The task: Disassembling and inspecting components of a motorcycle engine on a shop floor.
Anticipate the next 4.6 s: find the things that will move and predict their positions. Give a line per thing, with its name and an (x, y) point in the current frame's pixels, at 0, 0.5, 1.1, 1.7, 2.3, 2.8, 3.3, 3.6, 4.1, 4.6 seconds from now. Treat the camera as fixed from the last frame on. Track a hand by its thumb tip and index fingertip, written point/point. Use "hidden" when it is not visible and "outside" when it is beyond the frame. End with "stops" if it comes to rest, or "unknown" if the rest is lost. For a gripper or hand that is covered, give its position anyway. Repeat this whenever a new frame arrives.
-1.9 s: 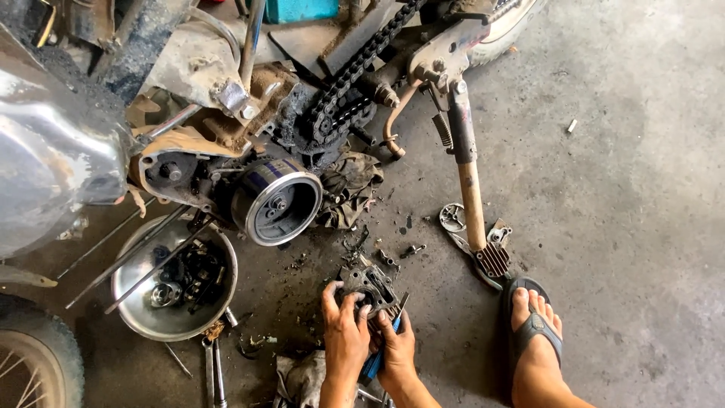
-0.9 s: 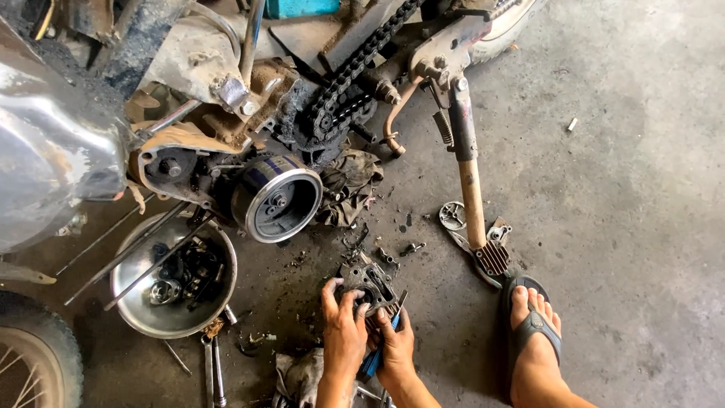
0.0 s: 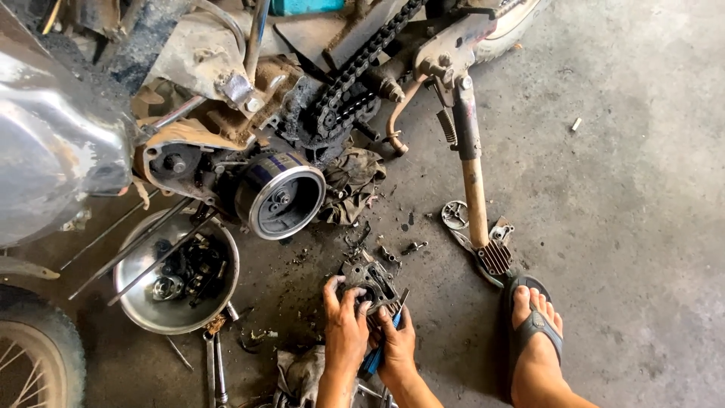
finned metal cylinder head: (369, 286) (369, 286) (368, 285) (369, 285) (370, 286) (370, 285) (368, 288) (368, 291) (344, 294) (346, 294)
blue utility knife: (382, 340) (381, 340) (382, 338) (383, 339) (383, 339) (383, 340) (384, 339) (386, 339) (371, 359) (390, 350)
left hand: (367, 305)/(365, 295) (366, 303)/(362, 297) (368, 306)/(365, 295) (369, 304)/(365, 296) (369, 303)/(365, 295) (369, 303)/(365, 294) (340, 287)/(338, 279) (297, 291)/(295, 284) (353, 302)/(305, 277) (325, 325)/(327, 276)
right hand: (382, 312)/(387, 305) (381, 312)/(385, 304) (382, 312)/(387, 303) (382, 313)/(388, 303) (382, 312)/(387, 302) (382, 312)/(387, 302) (383, 312)/(389, 304) (382, 314)/(389, 304) (358, 352)/(355, 351) (391, 307)/(382, 315)

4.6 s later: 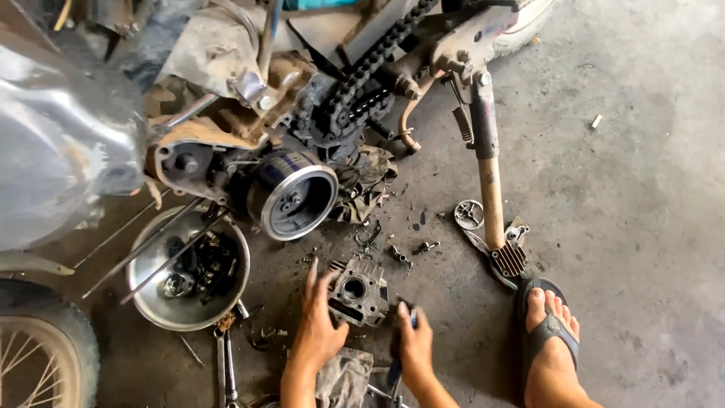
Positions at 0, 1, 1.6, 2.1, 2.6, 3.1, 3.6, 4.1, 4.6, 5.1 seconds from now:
finned metal cylinder head: (359, 292) (359, 295) (359, 294) (360, 294) (351, 297) (380, 282) (480, 260) (467, 239) stops
blue utility knife: (402, 349) (383, 347) (380, 348) (381, 347) (379, 347) (408, 330) (499, 303) (472, 307) (443, 314) (443, 314)
metal pliers: (484, 250) (484, 250) (484, 250) (484, 250) (484, 250) (484, 250) hidden hidden hidden (483, 275)
left hand: (338, 323)/(341, 274) (362, 307)/(358, 294) (360, 304)/(358, 299) (360, 302)/(359, 298) (343, 296)/(331, 282) (357, 294)/(343, 289) (471, 320)/(451, 290) (397, 291)/(393, 283) (336, 286)/(336, 279) (337, 289)/(337, 280)
right hand: (404, 306)/(394, 314) (381, 314)/(381, 314) (380, 314)/(382, 313) (380, 312)/(382, 312) (380, 314)/(381, 313) (403, 296)/(402, 300) (500, 289)/(491, 290) (496, 275)/(481, 276) (486, 282)/(499, 277) (470, 281)/(481, 284)

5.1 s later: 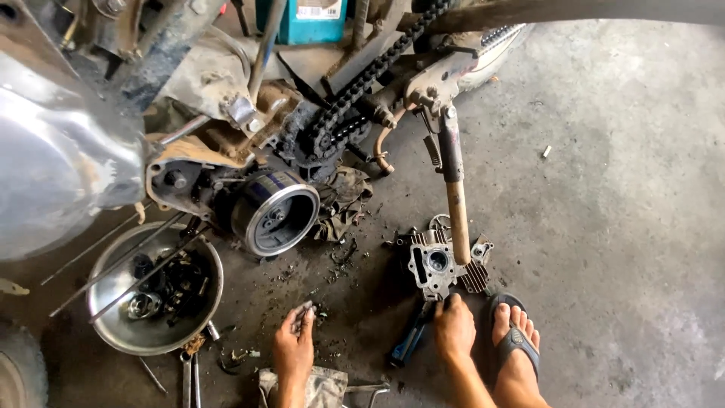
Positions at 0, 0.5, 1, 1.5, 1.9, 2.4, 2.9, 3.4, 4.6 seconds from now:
steel bowl of small parts: (155, 289) (155, 289) (155, 289) (155, 289) (155, 289) (155, 289) (211, 308) (261, 328) (261, 328)
dirty grey rag: (317, 388) (317, 388) (317, 388) (317, 388) (293, 356) (355, 310) (309, 392) outside outside
metal pliers: (451, 298) (451, 306) (415, 329) (320, 330) (309, 333) (292, 339) (292, 339) hidden hidden
dark camshaft with bearing: hidden hidden hidden hidden hidden hidden hidden (300, 315) (297, 340)
left hand: (309, 316)/(309, 306) (268, 324)/(267, 317) (264, 336)/(257, 341) (273, 379)/(281, 375) (276, 346)/(298, 301) (266, 315)/(254, 303) (258, 351)/(260, 343) (270, 331)/(259, 326) (228, 360)/(209, 331)
right hand: (439, 305)/(450, 307) (443, 307)/(453, 304) (409, 338)/(393, 336) (313, 369)/(320, 377) (298, 366)/(299, 340) (356, 320)/(359, 304) (317, 352)/(323, 340) (306, 325)/(300, 317) (287, 353)/(287, 335)

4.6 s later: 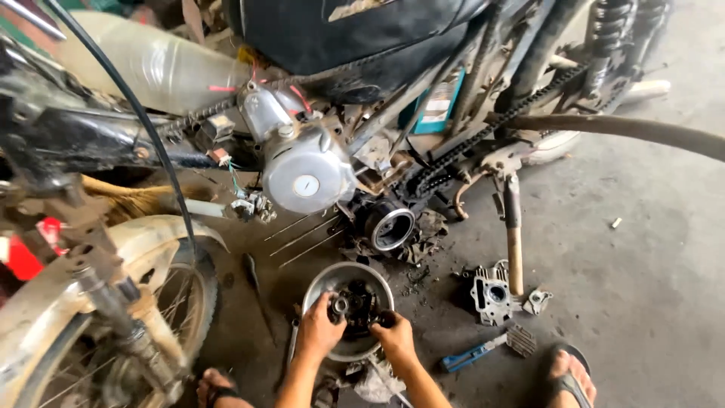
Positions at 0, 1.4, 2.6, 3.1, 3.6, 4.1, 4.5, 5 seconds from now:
dark camshaft with bearing: (383, 321) (381, 327) (380, 327) (401, 312) (389, 320) (376, 324) stops
shiny ball bearing: (338, 306) (360, 327) (357, 321) (346, 314) (336, 330) hidden hidden hidden
left hand: (341, 315)/(335, 293) (357, 347)/(367, 313) (362, 337)/(362, 308) (347, 334)/(348, 299) (361, 336)/(357, 326) (377, 341)/(378, 313) (378, 347)/(380, 315) (370, 340)/(375, 310)
right hand: (376, 326)/(377, 316) (367, 345)/(366, 317) (374, 334)/(376, 323) (396, 317)/(391, 312) (429, 300)/(385, 298) (392, 327)/(374, 305) (384, 341)/(379, 314) (384, 339)/(377, 312)

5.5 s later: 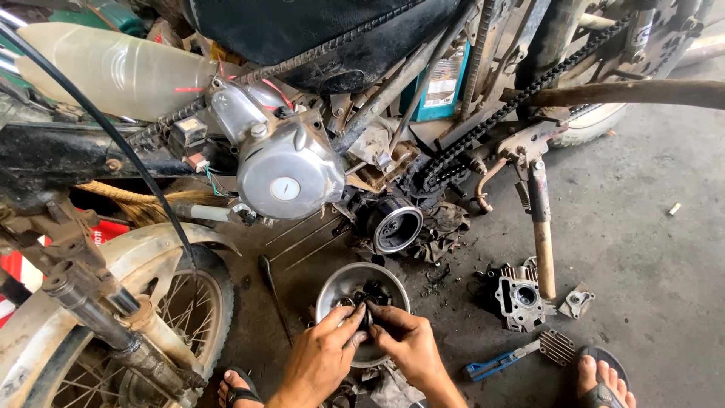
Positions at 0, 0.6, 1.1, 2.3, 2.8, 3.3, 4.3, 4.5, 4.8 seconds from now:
dark camshaft with bearing: (367, 318) (373, 316) (378, 320) (366, 329) (341, 337) (345, 337) (361, 324) (361, 325) (364, 329)
shiny ball bearing: hidden hidden hidden (349, 334) (342, 333) (335, 324) (336, 331) stops
left hand: (358, 336)/(364, 308) (356, 334)/(361, 311) (356, 331)/(362, 311) (354, 339)/(353, 320) (351, 335)/(349, 324) (347, 326)/(347, 319) (354, 327)/(355, 314) stops
right hand: (373, 333)/(367, 309) (372, 324)/(372, 311) (379, 320)/(375, 309) (367, 343)/(363, 309) (362, 349)/(357, 314) (367, 349)/(358, 313) (376, 333)/(376, 303) stops

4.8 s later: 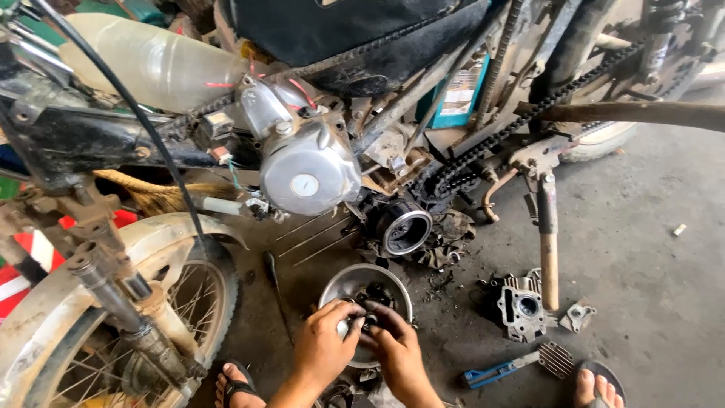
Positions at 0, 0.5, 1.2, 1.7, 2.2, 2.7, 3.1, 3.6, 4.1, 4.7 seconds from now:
steel bowl of small parts: (365, 308) (365, 308) (365, 308) (365, 308) (365, 308) (365, 308) (365, 308) (365, 308) (365, 308) (369, 323)
dirty grey rag: (376, 392) (376, 392) (376, 392) (376, 392) (376, 392) (376, 392) (381, 377) (354, 357) (347, 336) (302, 309)
dark camshaft with bearing: (370, 323) (426, 333) (528, 349) (447, 333) (448, 334) (518, 341) (518, 341) hidden hidden hidden
left hand: (359, 325)/(360, 314) (369, 343)/(373, 322) (366, 336)/(366, 319) (366, 336)/(365, 321) (364, 340)/(364, 322) (362, 339)/(363, 320) (357, 335)/(359, 318) (366, 341)/(364, 311) (343, 311)/(347, 310) (276, 285)/(291, 296)
right hand: (375, 331)/(368, 306) (428, 325)/(419, 319) (537, 349)/(537, 343) (467, 334)/(442, 321) (454, 338)/(443, 321) (472, 348)/(460, 342) (396, 404)/(395, 367) (363, 346)/(355, 359) (371, 353)/(335, 325) (397, 326)/(388, 323)

